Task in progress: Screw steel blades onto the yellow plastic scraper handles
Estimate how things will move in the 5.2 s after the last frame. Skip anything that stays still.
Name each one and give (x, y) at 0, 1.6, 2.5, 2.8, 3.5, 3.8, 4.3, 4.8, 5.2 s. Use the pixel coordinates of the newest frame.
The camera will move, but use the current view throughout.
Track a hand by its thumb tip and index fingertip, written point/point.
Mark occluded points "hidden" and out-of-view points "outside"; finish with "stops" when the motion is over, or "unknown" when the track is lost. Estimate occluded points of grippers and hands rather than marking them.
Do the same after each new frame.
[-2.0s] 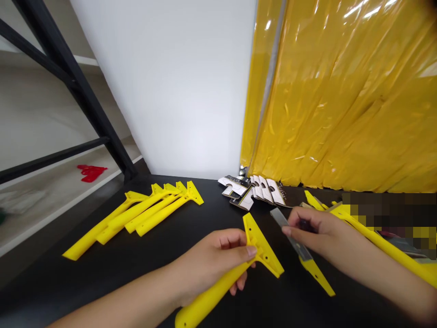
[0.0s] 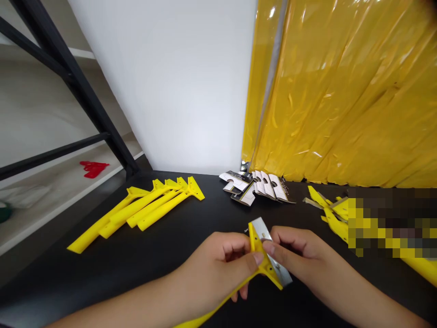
yellow plastic scraper handle: (227, 297) (213, 285) (213, 285) (213, 285) (216, 298) stops
steel scraper blade: (272, 251) (254, 240) (253, 242) (254, 242) (257, 254) (261, 254) (268, 254) (266, 249) (267, 249)
yellow plastic clamp plate: (317, 266) (317, 266) (285, 256) (285, 245) (269, 258) (265, 259) (266, 261) (261, 256) (261, 256)
left hand: (270, 253)/(261, 274) (256, 234)/(249, 252) (255, 236)/(249, 253) (255, 237)/(250, 254) (258, 243)/(258, 262) (263, 241)/(260, 265) (264, 246)/(260, 266) (261, 241)/(257, 259) (268, 257)/(262, 263)
right hand: (260, 247)/(278, 265) (301, 238)/(312, 239) (292, 269)/(288, 257) (283, 249)/(289, 253) (259, 257)/(272, 267) (257, 263)/(272, 272) (261, 261)/(275, 275) (261, 255)/(274, 269) (260, 259)/(273, 270)

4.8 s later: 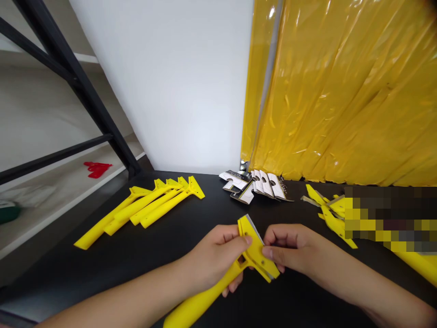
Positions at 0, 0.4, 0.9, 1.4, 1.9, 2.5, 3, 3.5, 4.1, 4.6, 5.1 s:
yellow plastic scraper handle: (217, 289) (217, 288) (217, 289) (217, 288) (218, 290) (200, 263) (225, 285) (219, 280) (218, 276) (224, 279) (220, 272)
steel scraper blade: (263, 243) (264, 244) (264, 242) (263, 242) (265, 244) (260, 234) (256, 217) (244, 214) (242, 211) (249, 219) (240, 211)
yellow plastic clamp plate: (257, 249) (258, 249) (257, 248) (257, 248) (259, 251) (259, 243) (254, 229) (243, 225) (240, 221) (246, 229) (238, 220)
small steel nut: hidden hidden hidden hidden hidden hidden hidden hidden hidden (259, 251) (267, 295)
left hand: (258, 236)/(254, 253) (264, 251)/(259, 257) (262, 246)/(260, 253) (265, 249)/(260, 255) (267, 257)/(261, 258) (238, 250)/(251, 235) (259, 229)/(259, 253) (250, 224)/(242, 253) (247, 221)/(242, 251) (253, 229)/(245, 263) (244, 219)/(240, 253)
right hand: (258, 248)/(271, 262) (257, 252)/(269, 263) (256, 255)/(272, 260) (258, 254)/(273, 259) (258, 260)/(274, 259) (258, 247)/(276, 268) (270, 237)/(278, 254) (267, 231)/(263, 233) (262, 264)/(250, 265) (260, 254)/(259, 262) (259, 249)/(264, 260)

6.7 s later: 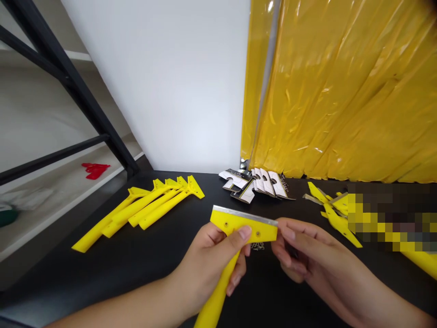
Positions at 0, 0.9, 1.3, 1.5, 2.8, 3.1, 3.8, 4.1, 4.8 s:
yellow plastic scraper handle: (223, 283) (220, 284) (211, 266) (209, 261) stops
steel scraper blade: (245, 215) (246, 214) (227, 198) (224, 195) (232, 202) stops
yellow plastic clamp plate: (243, 227) (244, 227) (226, 209) (223, 204) (230, 213) stops
red and black screwdriver: hidden hidden (297, 242) (301, 210) (288, 212) (288, 211) (286, 235) (287, 235) (292, 235)
small silver screw: hidden hidden hidden hidden (260, 233) (266, 253) (266, 264) (268, 264) (272, 262)
left hand: (250, 226)/(248, 253) (249, 223)/(248, 252) (232, 206)/(234, 231) (229, 200)/(227, 224) (239, 209)/(231, 236) (238, 209)/(231, 235) (238, 211)/(231, 234) (236, 214)/(232, 239) (235, 214)/(231, 238)
right hand: (277, 229)/(287, 256) (272, 233)/(284, 256) (285, 222)/(275, 229) (298, 213)/(282, 207) (292, 198)/(289, 206) (292, 196)/(290, 205) (281, 222)/(285, 236) (282, 220)/(285, 235) (287, 222)/(289, 233)

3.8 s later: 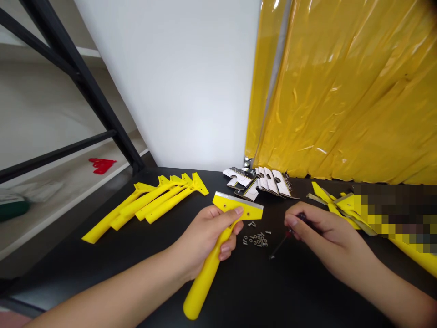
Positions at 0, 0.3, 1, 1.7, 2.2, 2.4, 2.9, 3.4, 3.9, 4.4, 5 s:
yellow plastic scraper handle: (214, 256) (214, 256) (214, 256) (215, 256) (214, 256) (215, 256) (215, 256) (220, 269) (223, 276) stops
steel scraper blade: (240, 200) (239, 199) (239, 199) (239, 200) (239, 200) (238, 199) (239, 200) (253, 219) (261, 229) stops
yellow plastic clamp plate: (238, 210) (237, 209) (237, 209) (237, 209) (237, 209) (236, 208) (236, 209) (249, 229) (256, 238) stops
red and black screwdriver: (290, 232) (291, 231) (296, 232) (296, 233) (296, 234) (297, 234) (295, 234) (312, 222) stops
small silver screw: (272, 258) (274, 258) (278, 256) (279, 255) (281, 257) (277, 255) (279, 256) (273, 247) stops
left hand: (244, 207)/(237, 229) (242, 210)/(238, 233) (241, 210)/(237, 232) (241, 209)/(237, 231) (241, 209)/(237, 230) (241, 210)/(238, 230) (240, 210)/(237, 231) (252, 229)/(246, 246) (258, 241)/(250, 251) (263, 241)/(252, 253) (264, 240)/(251, 252)
right hand: (287, 219)/(290, 232) (288, 217)/(290, 232) (292, 219)/(294, 230) (293, 220)/(295, 231) (293, 222)/(296, 234) (295, 223)/(297, 234) (294, 222)/(295, 233) (326, 200)/(317, 211) (317, 200)/(311, 209) (317, 201)/(311, 212) (318, 204)/(311, 213)

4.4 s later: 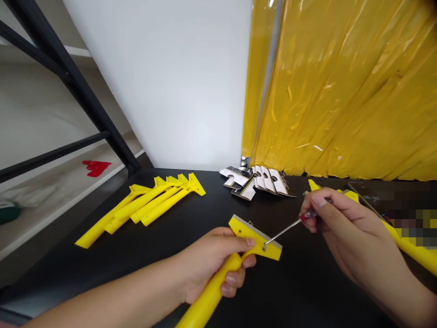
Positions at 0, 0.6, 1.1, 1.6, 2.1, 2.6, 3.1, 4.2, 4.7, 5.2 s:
yellow plastic scraper handle: (220, 278) (221, 278) (221, 277) (220, 277) (218, 276) (210, 266) (205, 262) (205, 255) (205, 257) (202, 249)
steel scraper blade: (258, 231) (259, 231) (259, 231) (260, 229) (257, 225) (238, 207) (238, 205) (237, 207) (241, 210) (235, 204)
yellow plastic clamp plate: (253, 240) (254, 239) (254, 239) (255, 238) (252, 234) (236, 216) (234, 214) (233, 215) (237, 218) (232, 211)
red and black screwdriver: (302, 219) (304, 220) (305, 221) (300, 220) (304, 222) (282, 237) (281, 232) (276, 234) (281, 237) (275, 232)
small silver screw: (264, 246) (265, 247) (265, 247) (266, 248) (263, 243) (248, 223) (246, 221) (242, 222) (246, 226) (239, 220)
left hand: (260, 241)/(249, 253) (260, 240)/(248, 253) (259, 239)/(249, 253) (258, 240)/(251, 254) (256, 237)/(248, 254) (244, 219)/(235, 241) (242, 216)/(232, 236) (241, 219)/(231, 234) (243, 222)/(232, 236) (240, 217)/(228, 230)
right hand: (313, 199)/(307, 210) (313, 202)/(307, 212) (314, 203)/(309, 214) (305, 199)/(301, 211) (312, 207)/(307, 215) (294, 246)/(284, 243) (288, 240)/(299, 248) (282, 242)/(289, 250) (282, 238)/(293, 248) (278, 239)/(282, 241)

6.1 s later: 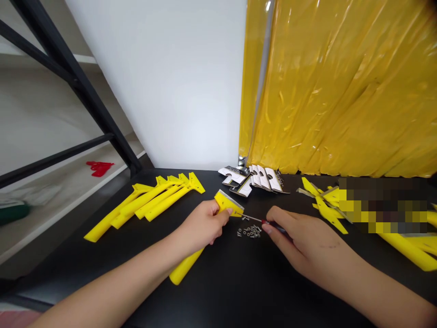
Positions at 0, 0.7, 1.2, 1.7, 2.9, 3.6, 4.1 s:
yellow plastic scraper handle: (201, 240) (201, 241) (201, 237) (202, 231) (206, 223) stops
steel scraper blade: (231, 200) (231, 199) (230, 195) (229, 191) (232, 187) (237, 192) (238, 191)
yellow plastic clamp plate: (228, 206) (228, 206) (227, 202) (226, 198) (229, 193) (234, 199) (235, 198)
red and black screwdriver: (266, 223) (265, 221) (264, 224) (263, 224) (269, 226) (273, 236) hidden
small silver screw: (235, 212) (235, 212) (234, 207) (233, 203) (237, 200) (241, 206) (242, 205)
small steel nut: hidden hidden hidden hidden hidden (255, 228) (260, 219)
left hand: (236, 210)/(224, 221) (236, 210)/(225, 221) (232, 206)/(221, 219) (232, 203)/(217, 221) (228, 193)/(225, 200) (232, 199)/(227, 204) (234, 200)/(230, 207)
right hand: (268, 229)/(271, 230) (266, 227)/(269, 227) (266, 228)/(273, 239) (261, 228)/(267, 237) (270, 225)/(251, 225) (274, 235)/(257, 232) (262, 219)/(264, 225)

